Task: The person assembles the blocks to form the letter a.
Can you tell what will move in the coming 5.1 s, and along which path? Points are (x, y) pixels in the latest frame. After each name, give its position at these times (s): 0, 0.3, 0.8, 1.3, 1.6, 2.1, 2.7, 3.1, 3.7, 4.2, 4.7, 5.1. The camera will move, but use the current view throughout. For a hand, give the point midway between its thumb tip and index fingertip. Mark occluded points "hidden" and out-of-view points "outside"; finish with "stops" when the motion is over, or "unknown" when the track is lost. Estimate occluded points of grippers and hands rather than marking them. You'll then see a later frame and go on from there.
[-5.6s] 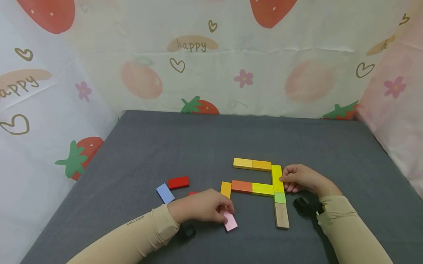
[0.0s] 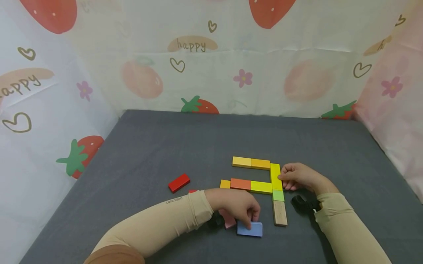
small red square block: (192, 191) (192, 191) (192, 191) (192, 191) (192, 191) (192, 191) (192, 191) (192, 191) (193, 198) (202, 198) (235, 199) (256, 208)
left hand: (246, 219) (245, 218) (245, 219) (234, 199) (217, 183) (188, 171) (188, 181) (190, 189) (191, 193) (204, 190) (233, 192) (250, 201)

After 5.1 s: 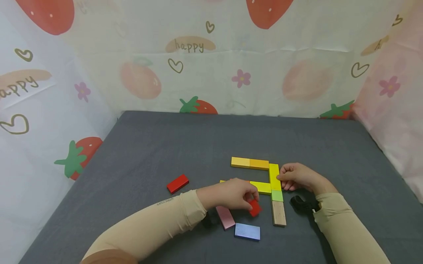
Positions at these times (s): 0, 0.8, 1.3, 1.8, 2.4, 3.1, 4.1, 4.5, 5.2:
small red square block: (254, 208) (266, 222) (268, 226) (271, 229) stops
left hand: (249, 201) (257, 212) (258, 217) (261, 221) (261, 222) (247, 227) (229, 215) (230, 216) (224, 185)

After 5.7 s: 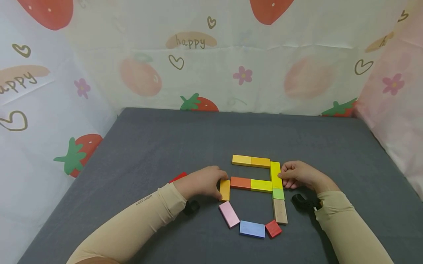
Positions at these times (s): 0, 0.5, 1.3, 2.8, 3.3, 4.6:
long red rectangular block: (179, 177) (179, 177) (182, 181) (237, 185) (268, 203) (301, 235)
left hand: (222, 185) (198, 171) (185, 177) (234, 178) (262, 194) (296, 226)

